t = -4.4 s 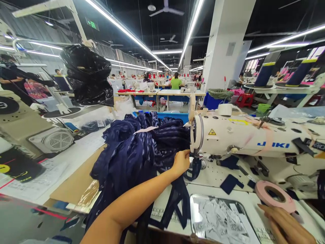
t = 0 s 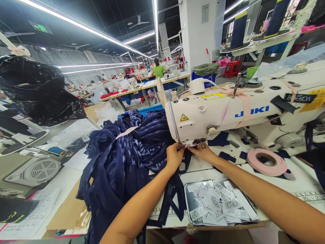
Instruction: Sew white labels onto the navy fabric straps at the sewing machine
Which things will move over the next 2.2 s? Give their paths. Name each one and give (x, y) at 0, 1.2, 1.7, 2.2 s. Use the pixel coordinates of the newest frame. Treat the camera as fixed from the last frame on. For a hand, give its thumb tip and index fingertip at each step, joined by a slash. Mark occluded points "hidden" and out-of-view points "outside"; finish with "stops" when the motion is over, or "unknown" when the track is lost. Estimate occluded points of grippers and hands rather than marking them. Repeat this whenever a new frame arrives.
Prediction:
left hand: (183, 148)/(186, 145) (194, 165)/(199, 162) (192, 162)/(193, 164) (188, 160)/(189, 163)
right hand: (188, 147)/(186, 146) (203, 167)/(208, 170) unknown

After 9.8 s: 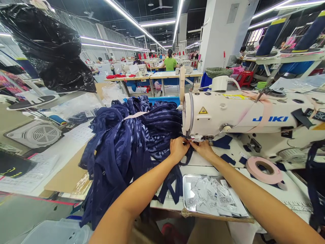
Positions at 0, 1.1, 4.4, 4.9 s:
left hand: (187, 143)/(188, 144) (186, 145)/(188, 144) (198, 145)/(195, 144) (191, 153)/(193, 155)

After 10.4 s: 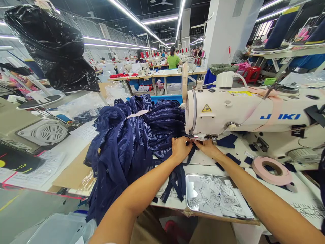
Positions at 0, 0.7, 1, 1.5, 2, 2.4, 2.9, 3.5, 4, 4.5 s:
left hand: (190, 142)/(192, 143) (189, 144)/(191, 142) (190, 145)/(193, 144) (190, 151)/(191, 154) (186, 139)/(187, 138) (186, 138)/(187, 138) (187, 149)/(189, 152) (183, 141)/(186, 143) (177, 142)/(181, 144) (178, 141)/(181, 143)
right hand: (196, 142)/(192, 142) (199, 138)/(197, 140) (202, 143)/(206, 146) (198, 145)/(192, 147) (196, 147)/(192, 148) (199, 147)/(194, 146) (200, 148)/(194, 147) (202, 148)/(195, 146) (201, 151)/(194, 150) (201, 149)/(194, 147)

